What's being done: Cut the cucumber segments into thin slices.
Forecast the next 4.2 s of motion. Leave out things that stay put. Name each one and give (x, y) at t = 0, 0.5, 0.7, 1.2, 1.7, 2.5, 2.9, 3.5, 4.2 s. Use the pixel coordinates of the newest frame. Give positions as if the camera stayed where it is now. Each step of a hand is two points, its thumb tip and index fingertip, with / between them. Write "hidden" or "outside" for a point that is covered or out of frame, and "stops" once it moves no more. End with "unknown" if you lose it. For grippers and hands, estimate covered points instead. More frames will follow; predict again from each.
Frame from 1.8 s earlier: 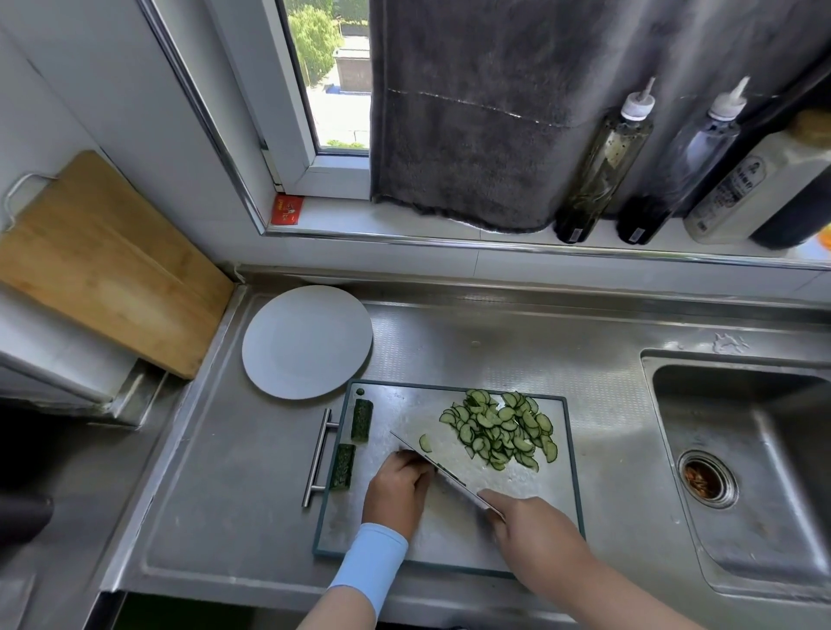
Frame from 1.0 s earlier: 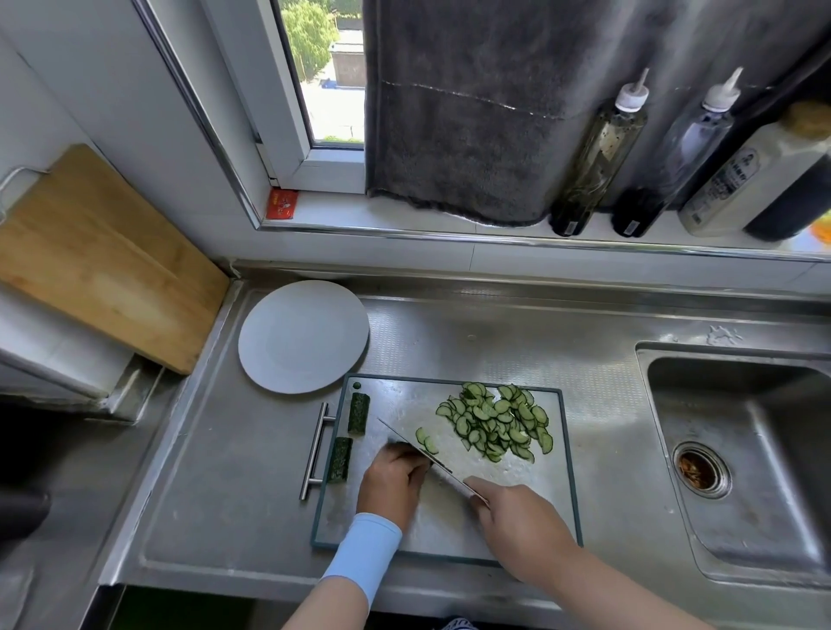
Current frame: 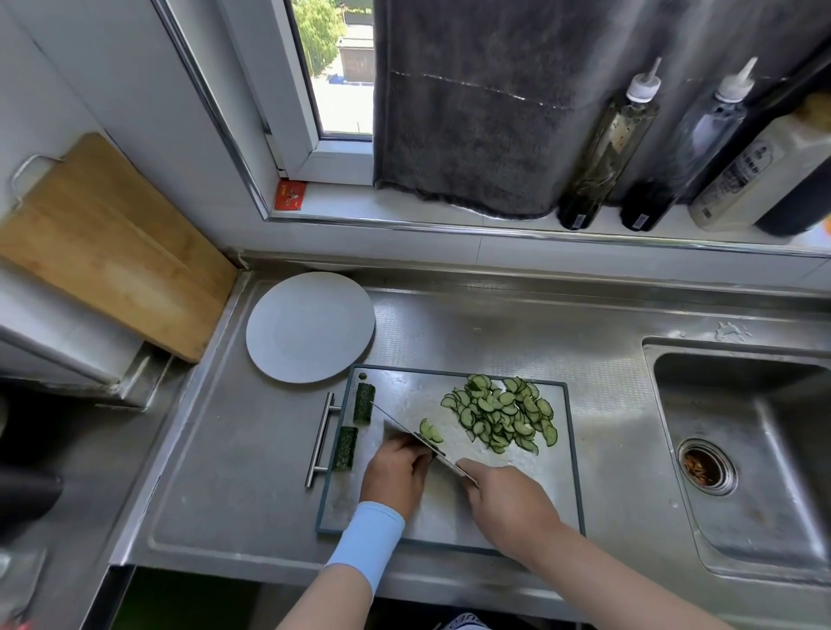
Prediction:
steel kitchen knife: (434, 449) (443, 458) (429, 448) (451, 471) (442, 463) (466, 485) (438, 463) (463, 484) (437, 468)
short cucumber piece: (421, 448) (423, 451) (424, 453) (424, 453) (427, 458) (427, 465) stops
right hand: (474, 481)/(462, 479) (488, 494)/(471, 495) (471, 480)/(453, 475) (496, 506)/(481, 502) (488, 494)/(473, 508) (518, 514)/(508, 520) (482, 493)/(476, 510) (512, 513)/(516, 532) (485, 498)/(479, 511)

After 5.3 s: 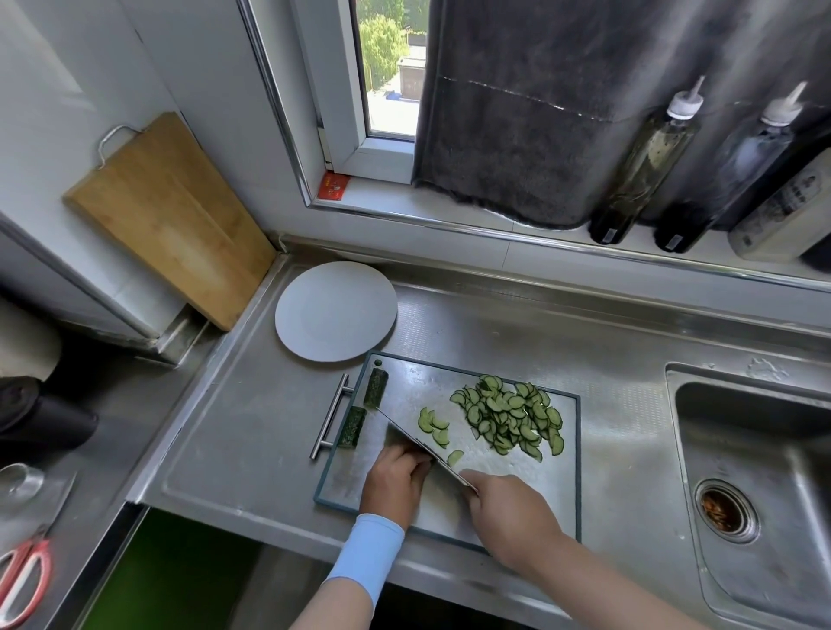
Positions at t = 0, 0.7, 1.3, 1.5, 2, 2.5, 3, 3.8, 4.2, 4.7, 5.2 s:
steel kitchen knife: (436, 457) (438, 456) (451, 474) (457, 478) (432, 453) (453, 481) (436, 461) (438, 471) (422, 455) (448, 480) (419, 448)
right hand: (479, 495)/(470, 508) (478, 495)/(473, 514) (490, 508)/(490, 522) (497, 514)/(500, 533) (471, 488)/(471, 508) (497, 515)/(499, 531) (476, 499)/(474, 517) (482, 510)/(477, 528) (462, 493)/(460, 510) (485, 510)/(493, 534) (456, 485)/(449, 501)

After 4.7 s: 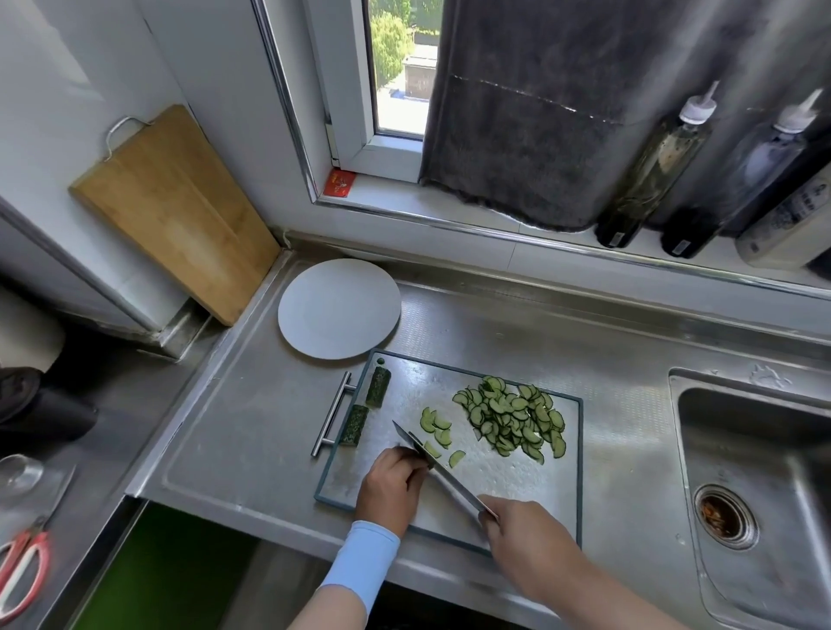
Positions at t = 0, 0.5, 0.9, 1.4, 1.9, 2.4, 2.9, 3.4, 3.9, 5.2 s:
steel kitchen knife: (451, 481) (422, 448) (439, 469) (433, 462) (422, 459) (441, 482) (421, 462) (439, 486) (416, 455) (424, 468)
right hand: (488, 512)/(496, 536) (459, 486)/(451, 502) (475, 505)/(481, 527) (473, 502)/(471, 523) (461, 498)/(458, 518) (480, 519)/(480, 543) (453, 499)/(449, 520) (473, 521)/(475, 549) (451, 496)/(444, 515) (455, 504)/(461, 531)

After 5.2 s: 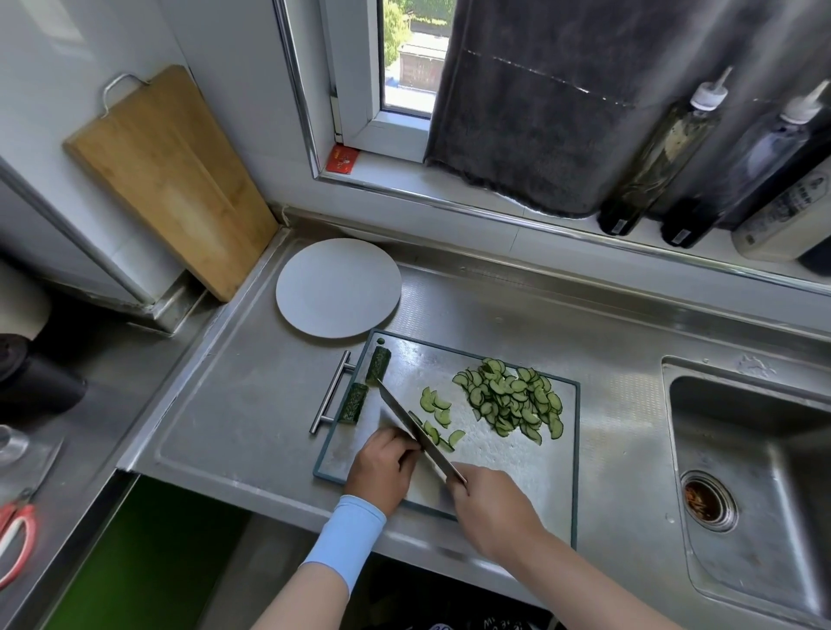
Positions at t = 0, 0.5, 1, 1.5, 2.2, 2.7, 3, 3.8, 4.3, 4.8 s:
steel kitchen knife: (427, 443) (427, 448) (419, 439) (428, 452) (433, 463) (420, 447) (419, 449) (417, 442) (432, 464) (419, 446)
right hand: (457, 479)/(463, 504) (461, 486)/(461, 509) (454, 478)/(454, 500) (461, 491)/(462, 514) (464, 495)/(470, 525) (457, 487)/(453, 508) (454, 485)/(454, 508) (451, 479)/(453, 501) (463, 495)/(470, 525) (453, 486)/(455, 508)

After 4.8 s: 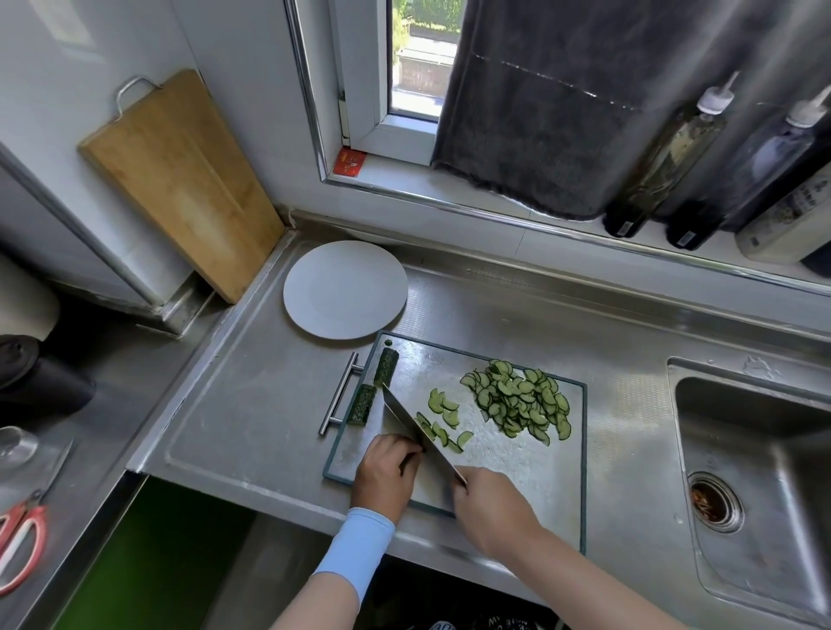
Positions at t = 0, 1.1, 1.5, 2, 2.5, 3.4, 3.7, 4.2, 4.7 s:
steel kitchen knife: (430, 447) (430, 447) (434, 455) (439, 460) (428, 444) (494, 428) (503, 433) (512, 438) (495, 419)
pile of thin cucumber slices: (518, 400) (518, 400) (518, 400) (518, 400) (518, 400) (521, 395) (528, 391) (534, 388) (534, 384)
left hand: (415, 461)/(418, 454) (413, 459)/(416, 454) (413, 457)/(417, 452) (413, 454)/(416, 451) (410, 457)/(414, 452) (394, 389)/(415, 383) (471, 421)/(488, 424) (500, 416)/(513, 400) (444, 388)/(467, 377)
right hand: (464, 487)/(467, 508) (464, 488)/(467, 509) (466, 490)/(475, 514) (473, 495)/(482, 519) (461, 482)/(462, 506) (540, 448)/(520, 423) (548, 480)/(540, 459) (541, 439)/(524, 428) (538, 431)/(522, 426)

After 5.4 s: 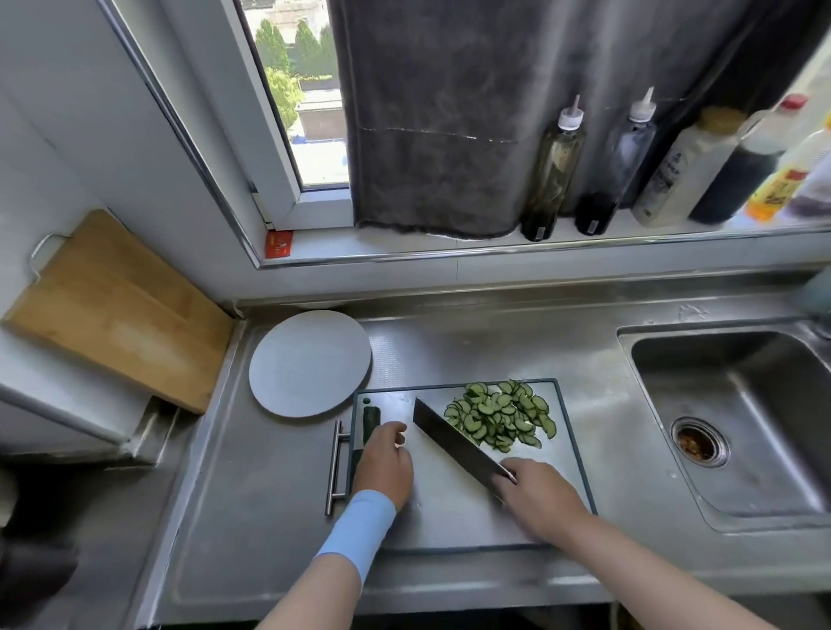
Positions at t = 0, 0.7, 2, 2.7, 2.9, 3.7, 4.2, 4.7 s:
steel kitchen knife: (473, 456) (470, 441) (548, 342) (527, 351) (515, 357) (441, 449) (456, 439) (447, 448)
dark green cucumber segment: (371, 422) (371, 422) (371, 422) (371, 422) (371, 422) (371, 417) (414, 466) (413, 476)
left hand: (396, 446)/(405, 425) (381, 438)/(376, 416) (493, 369)/(497, 373) (482, 384)/(490, 382) (465, 375)/(473, 371) (377, 425)/(362, 400) (405, 462)/(404, 441) (417, 479)/(404, 464)
right hand: (497, 475)/(505, 494) (492, 462)/(488, 477) (568, 364)/(570, 383) (545, 372)/(550, 392) (536, 380)/(537, 394) (466, 470)/(475, 494) (479, 459)/(472, 467) (480, 473)/(474, 487)

